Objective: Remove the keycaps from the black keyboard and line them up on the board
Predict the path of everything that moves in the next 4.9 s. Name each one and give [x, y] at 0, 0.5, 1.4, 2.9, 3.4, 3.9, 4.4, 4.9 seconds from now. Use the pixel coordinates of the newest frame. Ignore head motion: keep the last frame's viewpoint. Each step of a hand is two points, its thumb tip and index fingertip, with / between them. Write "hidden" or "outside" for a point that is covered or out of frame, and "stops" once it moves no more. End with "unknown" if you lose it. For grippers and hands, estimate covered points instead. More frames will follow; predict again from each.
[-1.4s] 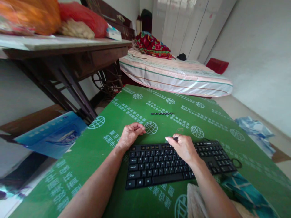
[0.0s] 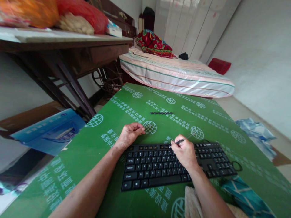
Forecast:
wire keycap puller with black handle: [179, 142] [181, 142] [183, 139] [174, 144] [177, 120] [176, 111] stops
black keycap: hidden hidden hidden [164, 135] [174, 121] [174, 113] stops
left hand: [145, 129]/[145, 132] [169, 147]/[173, 149] [170, 145]/[172, 148] [169, 138]/[164, 136] [168, 134]/[165, 136] [169, 138]/[166, 141] stops
right hand: [172, 142]/[176, 147] [174, 142]/[177, 147] [173, 138]/[176, 143] [168, 141]/[163, 136] [174, 123]/[172, 123] [174, 115]/[174, 114] stops

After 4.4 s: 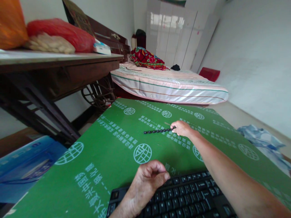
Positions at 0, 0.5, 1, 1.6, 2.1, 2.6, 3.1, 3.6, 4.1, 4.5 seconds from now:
wire keycap puller with black handle: [173, 127] [173, 127] [175, 126] [203, 150] [206, 154] [205, 155] [201, 155] [201, 155] [196, 163] [190, 167]
right hand: [172, 132]/[171, 131] [172, 132]/[171, 130] [172, 129]/[173, 129] [191, 146]/[188, 151] [193, 156]/[192, 156] [193, 158]/[193, 158] [187, 159]/[189, 161] [187, 159]/[189, 161] [188, 171]/[190, 172] [183, 174]/[185, 176]

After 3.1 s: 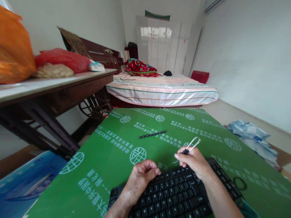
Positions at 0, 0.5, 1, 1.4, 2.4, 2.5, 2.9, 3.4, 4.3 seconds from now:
wire keycap puller with black handle: [186, 151] [186, 152] [182, 158] [177, 162] [173, 165] [173, 165] [173, 165] [171, 153] hidden
left hand: [161, 170]/[159, 175] [161, 170]/[159, 175] [161, 170]/[160, 172] [161, 169]/[160, 172] [161, 172]/[161, 175] [162, 172]/[162, 176] [167, 184]/[170, 181] [170, 166]/[168, 167] unknown
right hand: [175, 156]/[177, 158] [175, 156]/[177, 158] [175, 165]/[177, 166] [171, 169]/[173, 171] [171, 171]/[172, 175] [171, 171]/[172, 175] [171, 171]/[172, 173] [169, 161]/[166, 158] unknown

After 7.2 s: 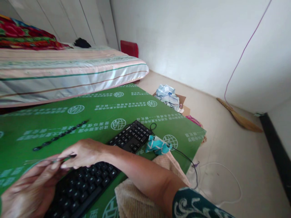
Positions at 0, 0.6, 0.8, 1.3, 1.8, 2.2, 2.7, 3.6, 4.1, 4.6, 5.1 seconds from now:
wire keycap puller with black handle: [68, 157] [67, 159] [68, 160] [70, 165] [89, 125] [92, 123] [92, 124] [90, 125] [90, 124] [84, 111] [92, 147]
black keycap: hidden [64, 163] [63, 164] [56, 175] [86, 130] [89, 128] [89, 128] [87, 129] stops
left hand: [62, 161]/[62, 159] [64, 163]/[60, 161] [64, 166]/[58, 164] [56, 175]/[57, 168] outside outside/[1, 202] outside outside/[3, 202] outside/[1, 204] outside/[1, 202] outside/[4, 199]
right hand: [58, 172]/[54, 166] [59, 172]/[59, 167] [61, 171]/[59, 169] [62, 178]/[60, 177] [88, 133]/[86, 131] [91, 130]/[90, 128] [91, 131]/[90, 129] [90, 131]/[88, 129] [90, 131]/[87, 129] [71, 110]/[80, 117] [79, 160]/[85, 159]

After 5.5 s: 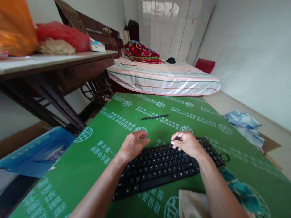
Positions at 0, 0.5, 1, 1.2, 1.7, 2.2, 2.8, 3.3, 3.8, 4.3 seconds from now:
left hand: [149, 140]/[149, 138] [170, 153]/[171, 150] [171, 151]/[172, 148] [171, 151]/[171, 148] [171, 150]/[171, 149] [171, 150]/[171, 148] [170, 146]/[170, 149] [170, 145]/[171, 146] [169, 140]/[168, 139] [171, 142]/[165, 135]
right hand: [171, 143]/[171, 142] [171, 145]/[170, 146] [172, 144]/[172, 144] [172, 144]/[173, 144] [171, 140]/[173, 142] [173, 141]/[174, 142] [173, 140]/[175, 140] [173, 138]/[177, 139] [177, 135]/[174, 137] [169, 142]/[164, 144]

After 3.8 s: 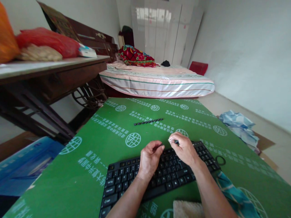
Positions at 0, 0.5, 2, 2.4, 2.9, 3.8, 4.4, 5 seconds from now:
wire keycap puller with black handle: [176, 142] [168, 147] [166, 117] [166, 117] [169, 112] [177, 141] [173, 144] [176, 143]
black keycap: [161, 146] [160, 146] [165, 119] stops
left hand: [163, 147]/[163, 146] [164, 149]/[158, 142] [163, 154]/[165, 150] [163, 154]/[165, 150] [163, 153]/[165, 149] [161, 146]/[159, 143] [162, 148]/[161, 144] [166, 156]/[170, 151]
right hand: [171, 141]/[168, 143] [163, 150]/[158, 152] [164, 122]/[163, 120] [164, 122]/[163, 119] [165, 115]/[166, 113] [170, 140]/[173, 146] [167, 144]/[172, 151] [170, 146]/[173, 148]

